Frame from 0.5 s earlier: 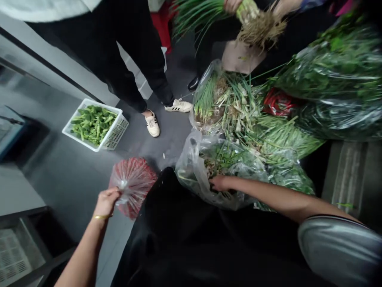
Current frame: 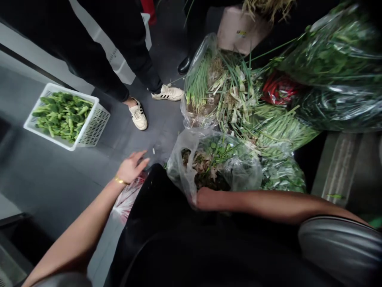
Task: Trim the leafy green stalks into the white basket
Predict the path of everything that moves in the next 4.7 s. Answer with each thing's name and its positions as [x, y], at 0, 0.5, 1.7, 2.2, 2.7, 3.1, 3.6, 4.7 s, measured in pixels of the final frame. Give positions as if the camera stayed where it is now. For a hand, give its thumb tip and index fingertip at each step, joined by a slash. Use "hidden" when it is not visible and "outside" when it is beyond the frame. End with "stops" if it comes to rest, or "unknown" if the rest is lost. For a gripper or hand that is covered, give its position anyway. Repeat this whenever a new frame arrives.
clear plastic bag of vegetable trimmings: [215, 166] [213, 171] [207, 162] [189, 110] [189, 115] stops
handful of green leaf scraps: hidden hidden hidden [193, 157] [193, 157] [190, 173] [191, 173] [194, 158]
left hand: [149, 164]/[149, 157] [209, 159]/[206, 138] [155, 112]/[143, 123] [162, 68]/[162, 81] [184, 166]/[179, 165] [198, 186]/[200, 179] [188, 183]/[184, 168] [194, 175]/[196, 165]
right hand: [200, 201]/[196, 204] [228, 153]/[220, 149] [256, 137]/[256, 142] [246, 99]/[244, 101] [248, 160]/[253, 157] [200, 180]/[197, 171] [199, 181]/[199, 171] [198, 176]/[197, 166]

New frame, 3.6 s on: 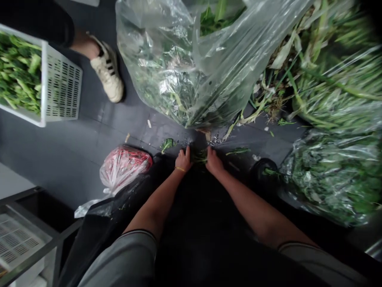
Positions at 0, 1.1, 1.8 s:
handful of green leaf scraps: [199, 156] [205, 134] outside
left hand: [194, 163]/[189, 145] [203, 154]/[205, 141] [197, 26]/outside
right hand: [208, 161]/[210, 148] [208, 155]/[206, 142] [209, 45]/[210, 10]

